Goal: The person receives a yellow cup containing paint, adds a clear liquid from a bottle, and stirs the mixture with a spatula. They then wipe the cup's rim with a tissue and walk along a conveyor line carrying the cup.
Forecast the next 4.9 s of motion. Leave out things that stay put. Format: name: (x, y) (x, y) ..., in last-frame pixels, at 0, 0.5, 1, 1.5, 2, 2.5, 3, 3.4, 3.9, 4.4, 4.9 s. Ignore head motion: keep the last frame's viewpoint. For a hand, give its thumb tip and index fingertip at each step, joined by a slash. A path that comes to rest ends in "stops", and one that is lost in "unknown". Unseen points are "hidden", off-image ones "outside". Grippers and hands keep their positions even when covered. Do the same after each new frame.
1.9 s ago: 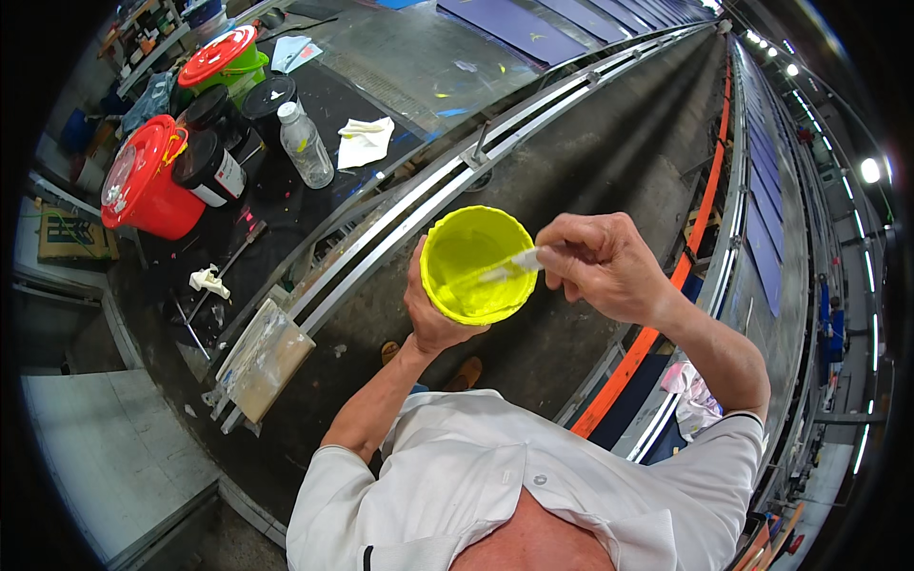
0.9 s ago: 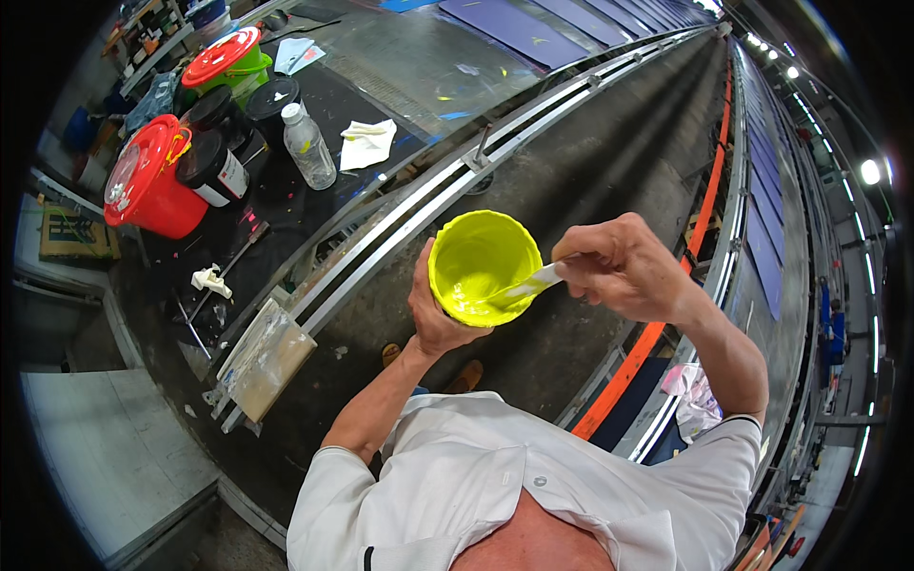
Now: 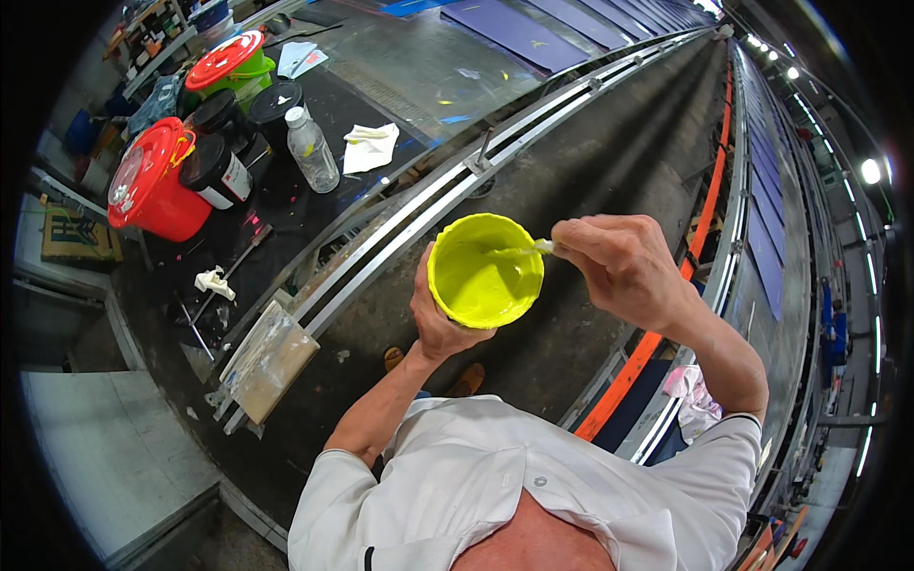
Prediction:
yellow paint cup: (486, 271) (494, 276) (491, 276) (483, 270) (485, 271) (489, 269) (492, 268) (490, 267) (479, 264) (474, 263) (470, 260)
white spatula: (520, 251) (536, 237) (517, 274) (484, 231) (488, 233) (497, 235) (499, 241) (515, 265) (533, 281) (544, 268) (549, 271)
right hand: (574, 248)/(576, 249) (573, 213)/(579, 220) (560, 263)/(538, 253) (542, 237)/(518, 215) (538, 239)/(521, 222) (540, 247)/(525, 227) (540, 249)/(527, 230) (557, 267)/(548, 253) (574, 269)/(577, 265) (572, 259)/(569, 252) (573, 258)/(574, 254)

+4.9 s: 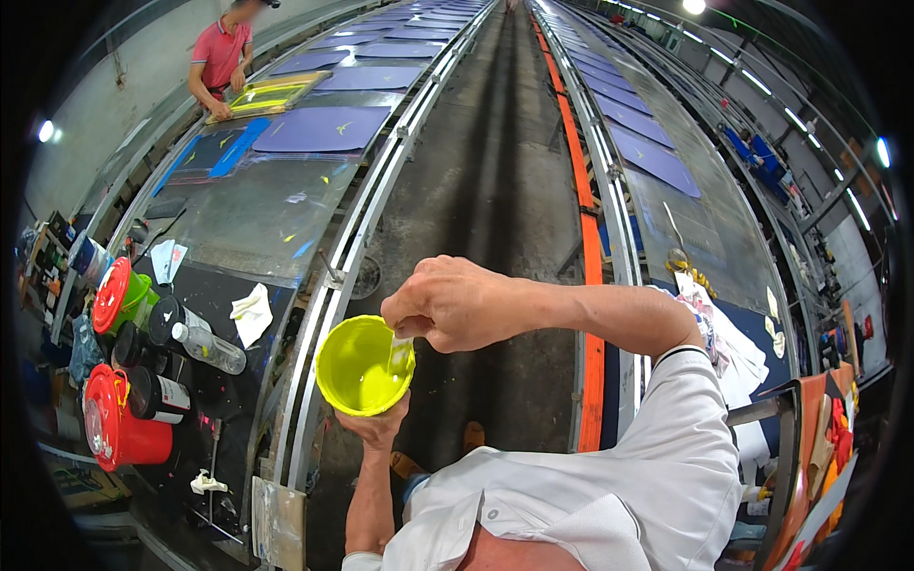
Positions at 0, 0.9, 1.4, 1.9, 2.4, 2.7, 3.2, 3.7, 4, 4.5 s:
yellow paint cup: (366, 365) (387, 364) (389, 362) (386, 361) (397, 370) (395, 365) stops
white spatula: (398, 353) (362, 338) (364, 351) (392, 329) (336, 376) (373, 348) (379, 365) (398, 367) (358, 340) (371, 328)
left hand: (404, 386)/(352, 367) (422, 384)/(361, 362) (422, 386)/(357, 363) (416, 381)/(351, 364) (428, 392)/(360, 361) (430, 391)/(355, 358) (426, 392)/(356, 359) (420, 388)/(348, 361) (426, 389)/(355, 360) (425, 395)/(346, 366)
right hand: (412, 329)/(409, 326) (400, 332)/(377, 326) (393, 330)/(381, 331) (415, 294)/(414, 300) (362, 358)/(341, 359) (395, 325)/(377, 322) (403, 332)/(367, 349) (429, 334)/(416, 340) (396, 324)/(379, 318) (410, 300)/(387, 301)

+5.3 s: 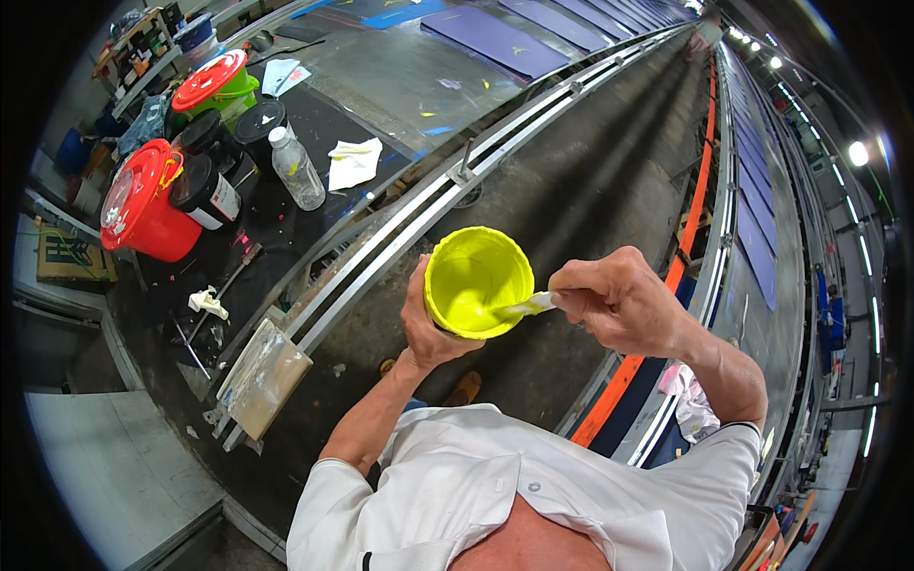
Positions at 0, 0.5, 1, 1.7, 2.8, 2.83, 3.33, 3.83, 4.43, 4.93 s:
yellow paint cup: (478, 283) (484, 283) (499, 287) (514, 297) (504, 299) (502, 300) (493, 293) stops
white spatula: (526, 305) (539, 279) (533, 237) (522, 247) (507, 253) (495, 261) (493, 257) (509, 257) (523, 254) (543, 273)
left hand: (493, 327)/(433, 260) (494, 327)/(439, 259) (504, 324)/(455, 261) (518, 337)/(472, 268) (511, 336)/(461, 268) (510, 336)/(460, 269) (502, 332)/(452, 264) stops
right hand: (572, 298)/(563, 298) (585, 267)/(580, 265) (559, 212)/(558, 217) (555, 243)/(548, 237) (525, 243)/(532, 243) (521, 259)/(520, 256) (556, 251)/(530, 243) (556, 262)/(543, 250) (577, 250)/(564, 244) (588, 248)/(584, 258)

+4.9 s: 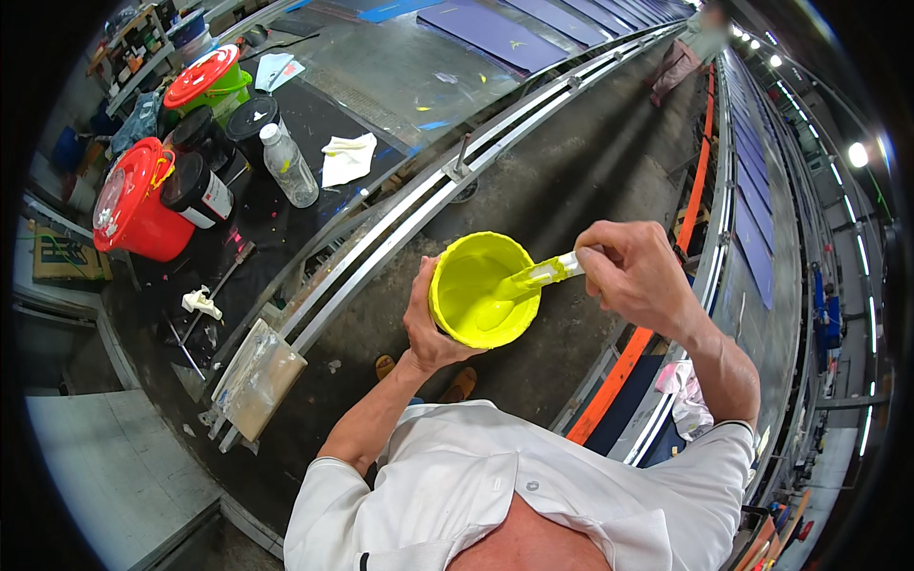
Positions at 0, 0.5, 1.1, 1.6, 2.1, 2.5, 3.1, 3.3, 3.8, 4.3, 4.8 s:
yellow paint cup: (484, 291) (475, 296) (480, 293) (487, 292) (498, 289) (508, 292) (505, 291) (499, 290) (474, 279) stops
white spatula: (540, 274) (463, 316) (503, 253) (532, 267) (536, 270) (548, 262) (550, 266) (546, 311) (520, 298) (520, 294) (526, 291)
left hand: (498, 334)/(440, 262) (496, 341)/(448, 267) (488, 342)/(439, 265) (495, 342)/(446, 263) (503, 333)/(454, 262) (511, 334)/(464, 261) (512, 334)/(465, 260) (503, 335)/(454, 261) (483, 326)/(426, 251) (476, 321)/(418, 252) (482, 326)/(422, 255)
right hand: (586, 249)/(582, 259) (511, 316)/(492, 305) (556, 260)/(553, 247) (589, 271)/(580, 265) (594, 267)/(579, 259) (596, 264)/(584, 256) (604, 271)/(592, 266) (584, 296)/(572, 297) (569, 291)/(555, 284) (565, 284)/(553, 284) (560, 285)/(551, 280)

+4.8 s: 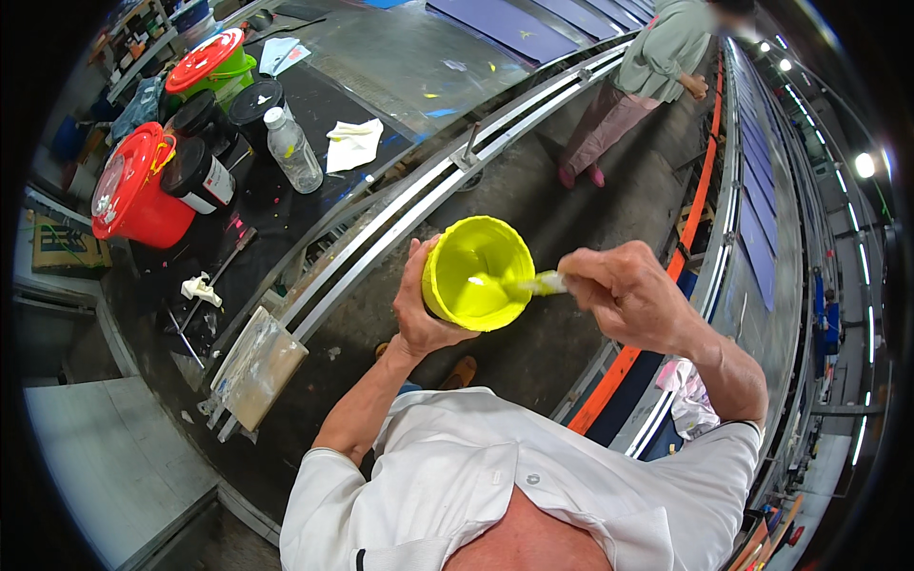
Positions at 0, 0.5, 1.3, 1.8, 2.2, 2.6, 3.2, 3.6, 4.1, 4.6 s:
yellow paint cup: (478, 274) (488, 281) (486, 294) (473, 285) (460, 281) (417, 274) (315, 257) (317, 231) (329, 219) (257, 224)
white spatula: (537, 285) (541, 250) (515, 317) (520, 273) (480, 251) (417, 239) (308, 241) (319, 190) (398, 229) (316, 227)
white tissue: (353, 144) (353, 144) (353, 144) (353, 144) (353, 144) (353, 144) (353, 144) (353, 144) (353, 144) (344, 163)
left hand: (488, 319)/(429, 245) (495, 323)/(441, 251) (489, 338)/(450, 263) (479, 330)/(431, 256) (468, 326)/(418, 253) (430, 318)/(368, 247) (345, 297)/(262, 243) (348, 265)/(267, 218) (375, 244)/(345, 205) (314, 236)/(280, 218)
right hand: (571, 281)/(562, 276) (580, 224)/(576, 232) (575, 305)/(543, 292) (570, 267)/(558, 260) (529, 262)/(521, 248) (468, 252)/(448, 233) (352, 211)/(328, 210) (354, 155)/(335, 154) (425, 164)/(381, 119) (367, 156)/(347, 134)

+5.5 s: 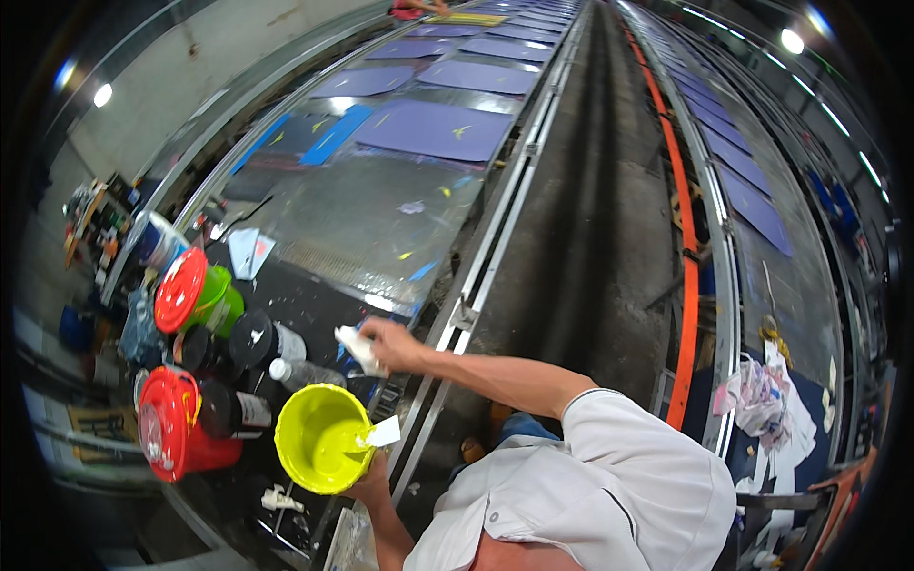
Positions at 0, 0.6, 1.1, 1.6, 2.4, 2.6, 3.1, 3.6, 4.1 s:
yellow paint cup: (326, 438) (417, 303) (551, 177) (588, 93) (620, 54) (616, 51) (609, 42) (613, 41) (608, 32)
white spatula: (374, 435) (455, 314) (575, 193) (608, 110) (620, 56) (615, 55) (606, 44) (616, 46) (609, 35)
white tissue: (358, 350) (573, 375) (634, 306) (654, 282) (643, 61) (637, 56) (625, 46) (634, 37) (627, 34)
left hand: (365, 446)/(324, 442) (457, 327)/(423, 311) (575, 205)/(541, 184) (604, 109)/(586, 100) (627, 62)/(614, 54) (622, 59)/(609, 51) (614, 45)/(603, 43) (619, 45)/(607, 40) (612, 34)/(602, 32)
right hand: (375, 353)/(361, 348) (580, 372)/(573, 368) (640, 306)/(639, 305) (662, 282)/(662, 281) (644, 64)/(641, 62) (638, 59)/(634, 57) (626, 47)/(622, 47) (636, 39)/(632, 38) (631, 37)/(627, 37)

